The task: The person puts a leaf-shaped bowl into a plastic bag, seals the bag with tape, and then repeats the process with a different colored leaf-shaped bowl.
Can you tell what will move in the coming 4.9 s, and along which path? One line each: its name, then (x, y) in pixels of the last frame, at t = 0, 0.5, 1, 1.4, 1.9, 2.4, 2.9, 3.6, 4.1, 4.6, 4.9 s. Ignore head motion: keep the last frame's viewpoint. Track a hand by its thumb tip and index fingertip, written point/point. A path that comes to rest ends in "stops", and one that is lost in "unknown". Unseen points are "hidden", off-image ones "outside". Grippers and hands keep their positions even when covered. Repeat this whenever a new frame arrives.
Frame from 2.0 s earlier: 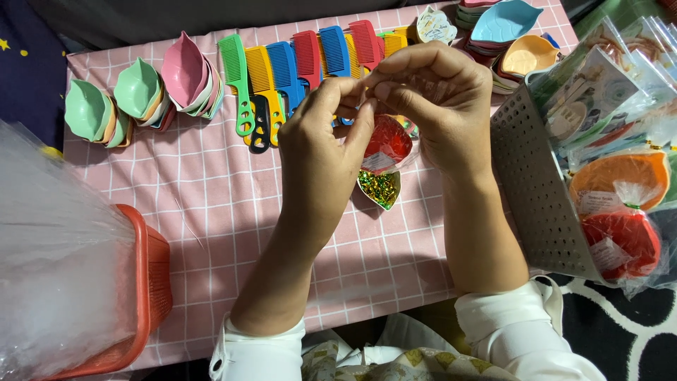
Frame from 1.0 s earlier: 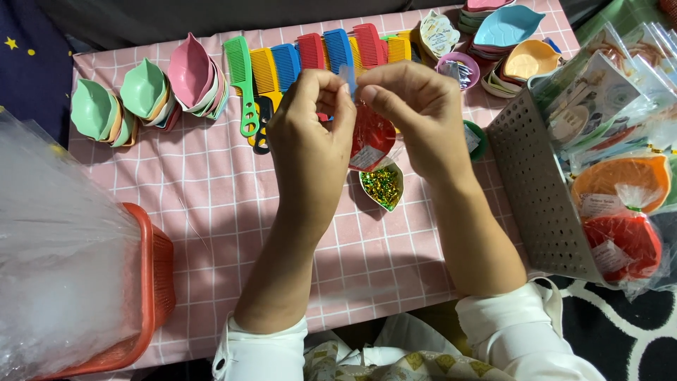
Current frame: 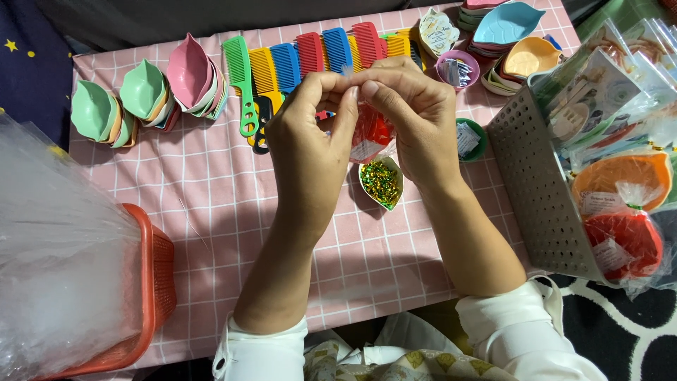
red leaf-shaped bowl in clear plastic bag: (371, 129) (367, 131) (370, 126) (371, 127) (360, 128) (362, 124) (357, 124) (360, 127) (360, 126) (367, 144) (372, 166)
left hand: (352, 91)/(350, 90) (338, 84)/(337, 97) (346, 83)/(345, 93) (366, 87)/(353, 95) (343, 88)/(339, 94) (345, 78)/(345, 85) (352, 86)/(343, 90) (344, 80)/(344, 87) (343, 83)/(350, 90) (366, 101)/(372, 102) (379, 112)/(407, 95)
right hand: (366, 84)/(348, 80) (361, 92)/(354, 88) (372, 83)/(356, 83) (374, 81)/(358, 83) (363, 89)/(358, 80) (369, 86)/(355, 80) (368, 88)/(352, 81) (361, 91)/(357, 89) (360, 88)/(356, 60) (391, 99)/(386, 91) (403, 97)/(396, 91)

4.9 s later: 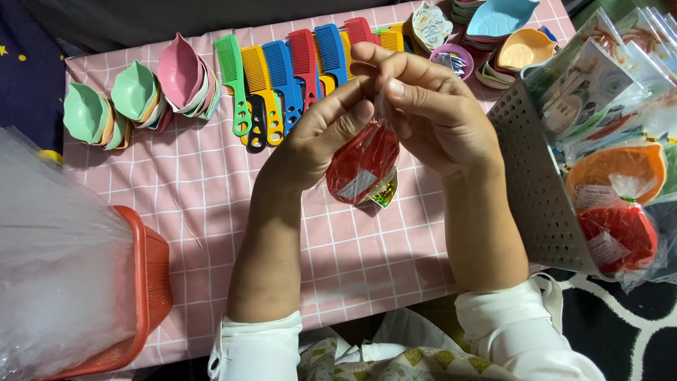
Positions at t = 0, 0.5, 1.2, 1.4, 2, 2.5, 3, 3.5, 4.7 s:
red leaf-shaped bowl in clear plastic bag: (362, 161) (365, 144) (335, 126) (327, 117) (324, 171) (345, 212) (343, 198) (341, 200) (343, 212)
gold twist tie: hidden hidden hidden hidden hidden (369, 157) (363, 165) (364, 157) (340, 189)
left hand: (366, 106)/(396, 88) (371, 98)/(386, 93) (316, 58)/(333, 69) (306, 50)/(319, 56) (317, 115)/(329, 124) (354, 162)/(365, 171) (358, 171)/(366, 181) (357, 177)/(362, 192) (343, 178)/(347, 191)
right hand: (391, 90)/(384, 84) (383, 79)/(375, 73) (411, 115)/(407, 116) (387, 159)/(388, 158) (380, 171)/(381, 167) (375, 160)/(376, 155) (367, 166)/(370, 163) (372, 161)/(368, 158) (345, 185)/(354, 183)

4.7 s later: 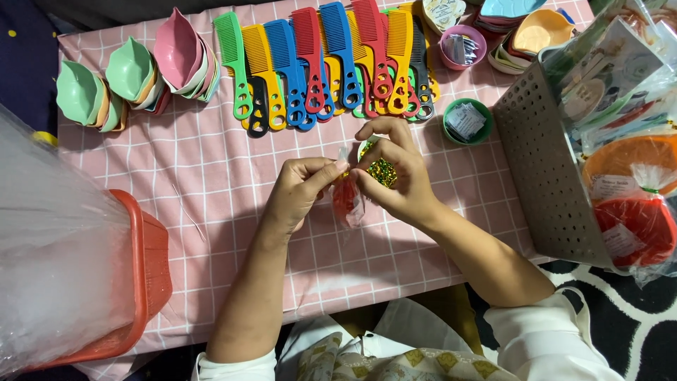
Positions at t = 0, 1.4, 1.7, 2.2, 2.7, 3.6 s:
red leaf-shaped bowl in clear plastic bag: (348, 199) (351, 199) (348, 182) (351, 157) (356, 170) (370, 187)
gold twist tie: (345, 175) (351, 169) (351, 166) (357, 170) (362, 172) (356, 171)
left hand: (348, 163)/(352, 177) (346, 172)/(349, 161) (346, 171)/(349, 159) (353, 176)/(352, 170) (362, 178)/(361, 177) (353, 170)/(354, 168)
right hand: (351, 171)/(360, 168) (350, 168)/(353, 164) (351, 168)/(355, 166) (363, 173)/(360, 174) (364, 166)/(362, 163) (359, 176)/(354, 169)

